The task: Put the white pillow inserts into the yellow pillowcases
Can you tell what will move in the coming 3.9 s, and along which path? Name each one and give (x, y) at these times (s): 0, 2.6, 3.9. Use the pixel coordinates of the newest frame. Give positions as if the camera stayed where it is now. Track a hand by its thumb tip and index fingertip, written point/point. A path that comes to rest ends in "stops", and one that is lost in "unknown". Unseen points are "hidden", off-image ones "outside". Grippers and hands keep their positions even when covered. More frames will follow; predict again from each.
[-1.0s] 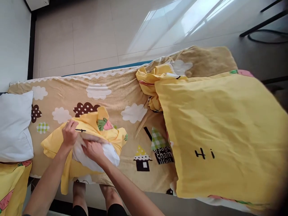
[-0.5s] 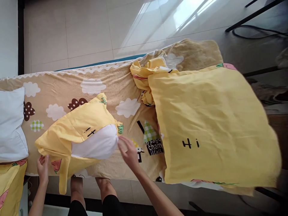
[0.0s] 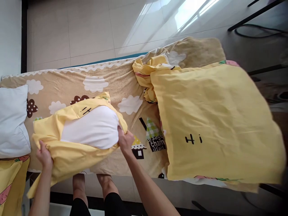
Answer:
white pillow insert: (90, 128) (88, 151) (78, 157)
left hand: (42, 140)/(46, 145) (39, 149)/(37, 152) (108, 160)/(109, 161)
right hand: (118, 127)/(117, 131) (138, 165)/(132, 164) (119, 154)/(117, 153)

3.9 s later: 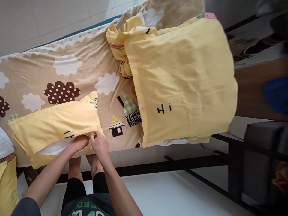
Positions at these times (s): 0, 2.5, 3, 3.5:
yellow pillowcase with rabbit print: (58, 127) (61, 120) (64, 120) (67, 120)
white pillow insert: (58, 146) hidden hidden (61, 140)
right hand: (94, 136)/(93, 135) (94, 110)/(90, 108) (98, 102)/(98, 104) (105, 89)/(105, 89)

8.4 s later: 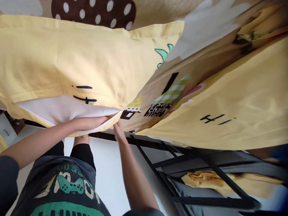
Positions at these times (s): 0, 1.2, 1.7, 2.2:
yellow pillowcase with rabbit print: (76, 69) hidden (47, 24) (34, 30)
white pillow insert: (68, 110) hidden (56, 79) (56, 79)

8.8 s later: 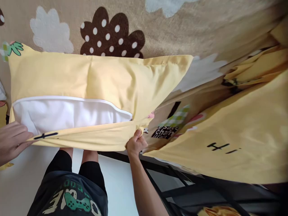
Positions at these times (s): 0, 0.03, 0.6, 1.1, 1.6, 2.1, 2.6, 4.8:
yellow pillowcase with rabbit print: (88, 93) (88, 94) (97, 98) (107, 102) stops
white pillow insert: (70, 115) (72, 115) (81, 118) (93, 122) (93, 122) (93, 122) (93, 122) hidden
left hand: (33, 137)/(30, 140) (29, 131)/(28, 132) unknown

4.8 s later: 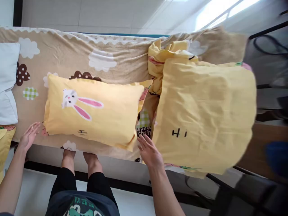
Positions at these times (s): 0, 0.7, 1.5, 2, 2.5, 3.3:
left hand: (34, 125)/(39, 121) (60, 123)/(57, 115) (97, 103)/(97, 94) (77, 95)/(72, 88) (87, 87)/(89, 82) (93, 107)/(94, 98)
right hand: (150, 135)/(145, 131) (120, 130)/(122, 123) (91, 108)/(91, 99) (120, 97)/(124, 92) (100, 91)/(100, 86) (100, 111)/(103, 100)

